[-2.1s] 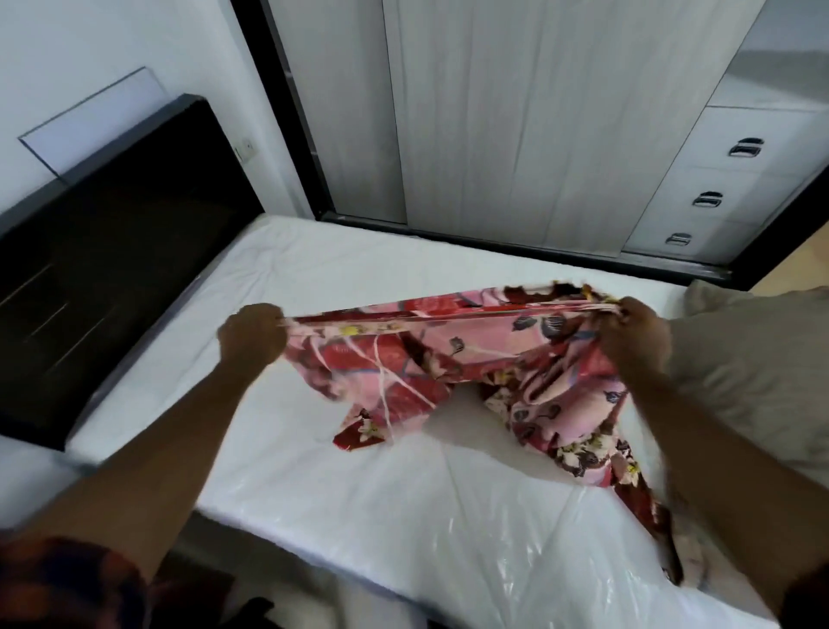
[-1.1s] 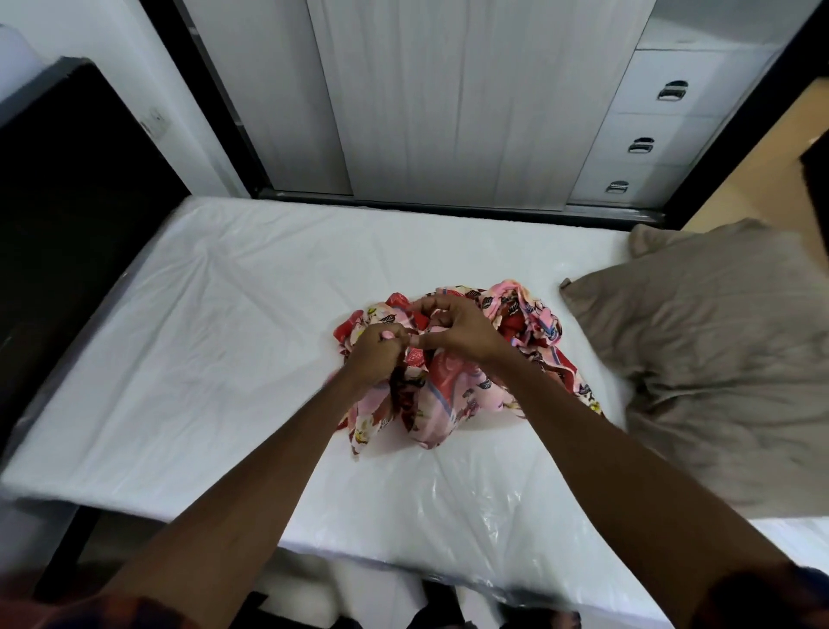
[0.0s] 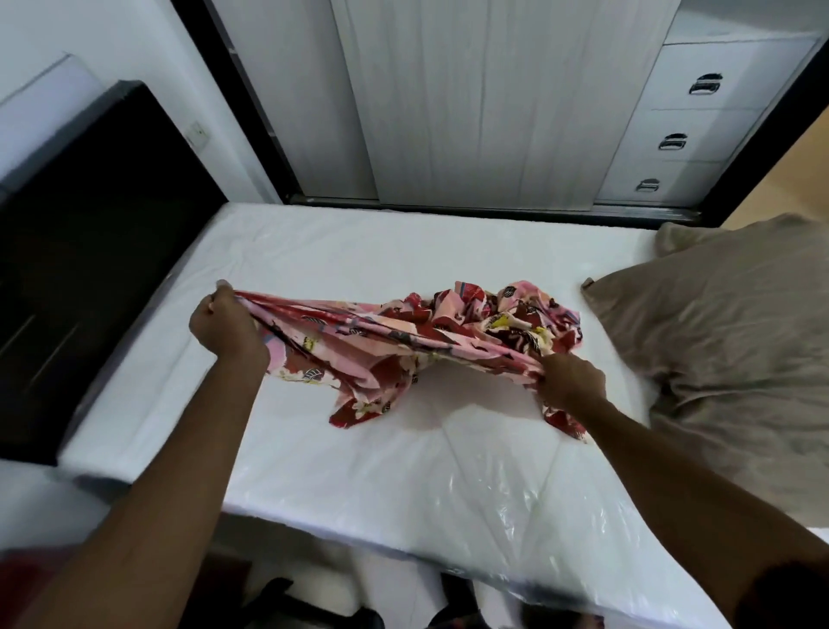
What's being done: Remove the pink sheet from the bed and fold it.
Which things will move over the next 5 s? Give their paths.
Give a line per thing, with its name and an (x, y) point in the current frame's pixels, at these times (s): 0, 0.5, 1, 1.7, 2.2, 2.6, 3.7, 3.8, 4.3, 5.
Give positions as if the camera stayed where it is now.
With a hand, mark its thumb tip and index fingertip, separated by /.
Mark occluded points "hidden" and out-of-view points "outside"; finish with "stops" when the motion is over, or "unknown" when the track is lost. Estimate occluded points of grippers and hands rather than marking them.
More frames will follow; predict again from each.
pink floral sheet: (414, 340) (448, 366) (462, 362) (469, 322) (457, 383) (441, 383) (447, 374) (449, 375) (458, 369) (456, 361)
left hand: (226, 285)/(232, 305) (433, 366)/(421, 331) (429, 368)/(433, 381) (463, 412)/(456, 419) (368, 483)/(376, 437) (319, 422)/(331, 418) (415, 429)/(419, 434) (429, 415)/(423, 411) (443, 396)/(438, 389) (436, 408)/(422, 389)
right hand: (540, 382)/(539, 371) (435, 325)/(430, 319) (525, 379)/(515, 369) (433, 250)/(427, 230) (547, 503)/(548, 490) (441, 342)/(460, 338) (477, 371)/(467, 357) (481, 361)/(474, 351) (474, 387)/(471, 379) (423, 391)/(419, 401)

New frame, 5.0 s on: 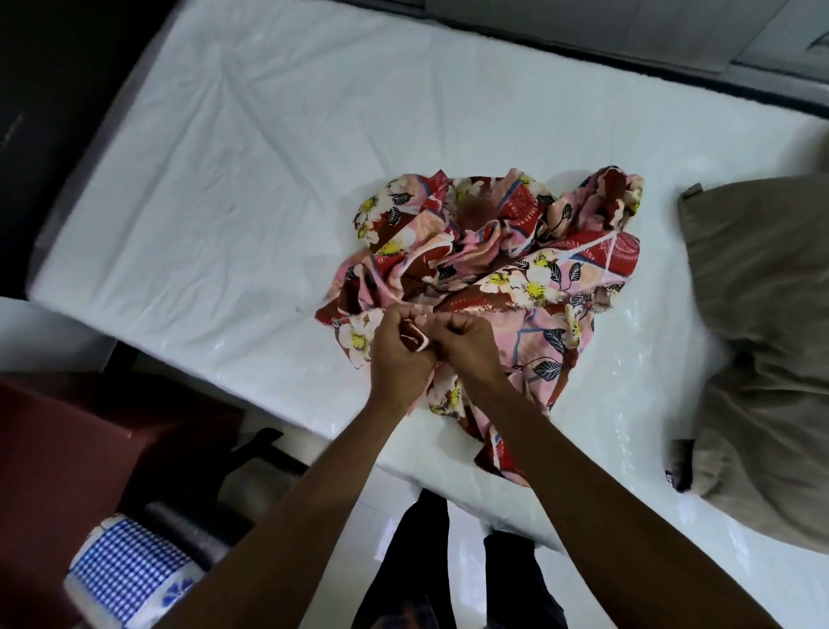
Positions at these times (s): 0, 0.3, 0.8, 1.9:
left hand: (437, 342)/(424, 315) (441, 348)/(427, 343) (422, 342)/(408, 349) (411, 303)/(433, 307)
right hand: (424, 318)/(418, 328) (432, 330)/(425, 341) (452, 335)/(448, 316) (437, 327)/(427, 309)

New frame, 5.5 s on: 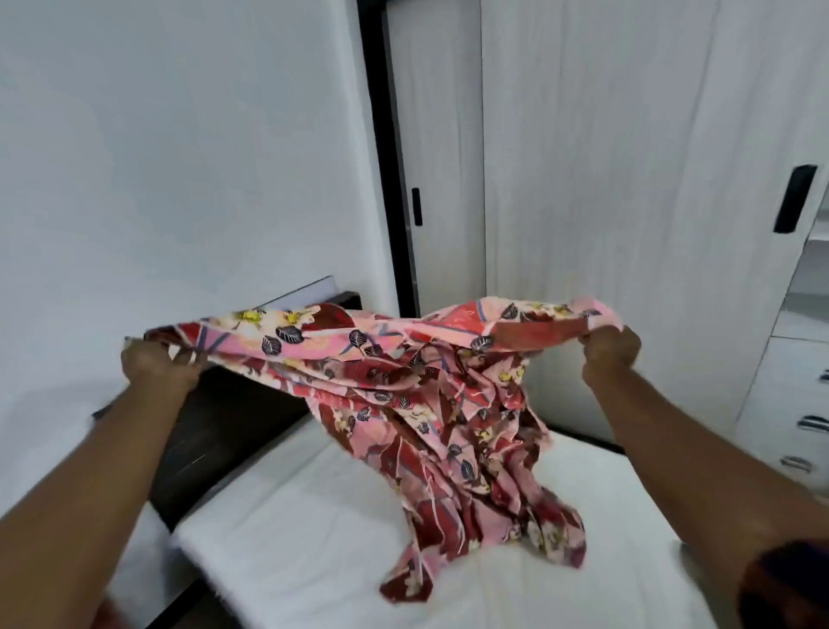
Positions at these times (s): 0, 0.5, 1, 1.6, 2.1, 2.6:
pink floral sheet: (434, 409) (430, 494) (426, 588) (477, 542) (466, 489) (450, 471)

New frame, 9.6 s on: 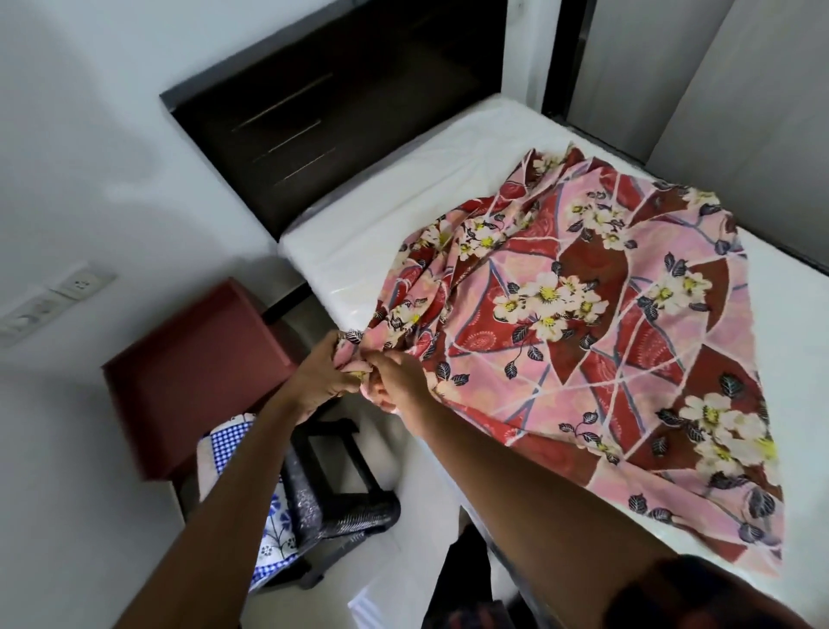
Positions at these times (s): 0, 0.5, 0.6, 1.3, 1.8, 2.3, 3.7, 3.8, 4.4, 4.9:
pink floral sheet: (576, 331) (569, 339) (565, 337) (574, 322) (523, 323) (560, 305) (545, 309) stops
left hand: (360, 391)/(362, 353) (338, 387)/(333, 374) (335, 392)/(328, 379) (320, 372)/(322, 371) (280, 295)/(286, 299) (345, 334)/(343, 335) (345, 352)/(362, 353) (336, 353)/(353, 356) (308, 358)/(330, 357) (326, 359)/(336, 360)
right hand: (359, 358)/(364, 372) (378, 401)/(383, 410) (373, 428)/(382, 401) (546, 357)/(540, 351) (480, 147)/(475, 145) (371, 313)/(383, 320) (373, 343)/(359, 354) (377, 354)/(366, 367) (365, 381)/(381, 388) (368, 395)/(371, 379)

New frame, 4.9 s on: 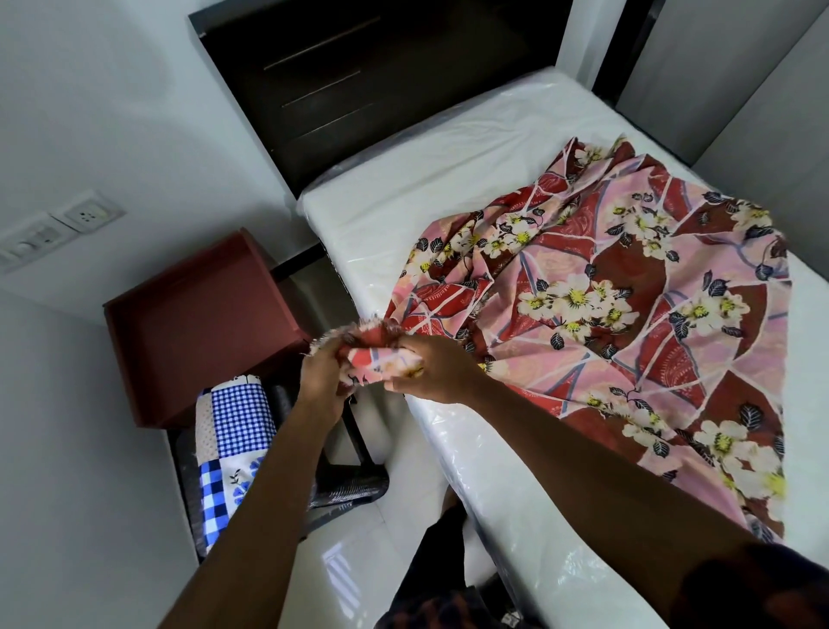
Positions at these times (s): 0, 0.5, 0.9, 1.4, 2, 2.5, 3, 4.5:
pink floral sheet: (596, 318) (593, 298) (623, 337) (644, 315) (633, 306) (623, 315) (637, 336) hidden
left hand: (348, 339)/(358, 342) (245, 232)/(243, 227) (150, 156)/(164, 151) (541, 206)/(518, 219) (598, 358)/(600, 338) (523, 331)/(519, 334) (450, 317)/(451, 299) unknown
right hand: (389, 384)/(393, 366) (586, 333)/(589, 292) (700, 441)/(731, 439) (686, 356)/(689, 331) (645, 481)/(670, 476) (760, 517)/(764, 515) (754, 509)/(755, 501) unknown

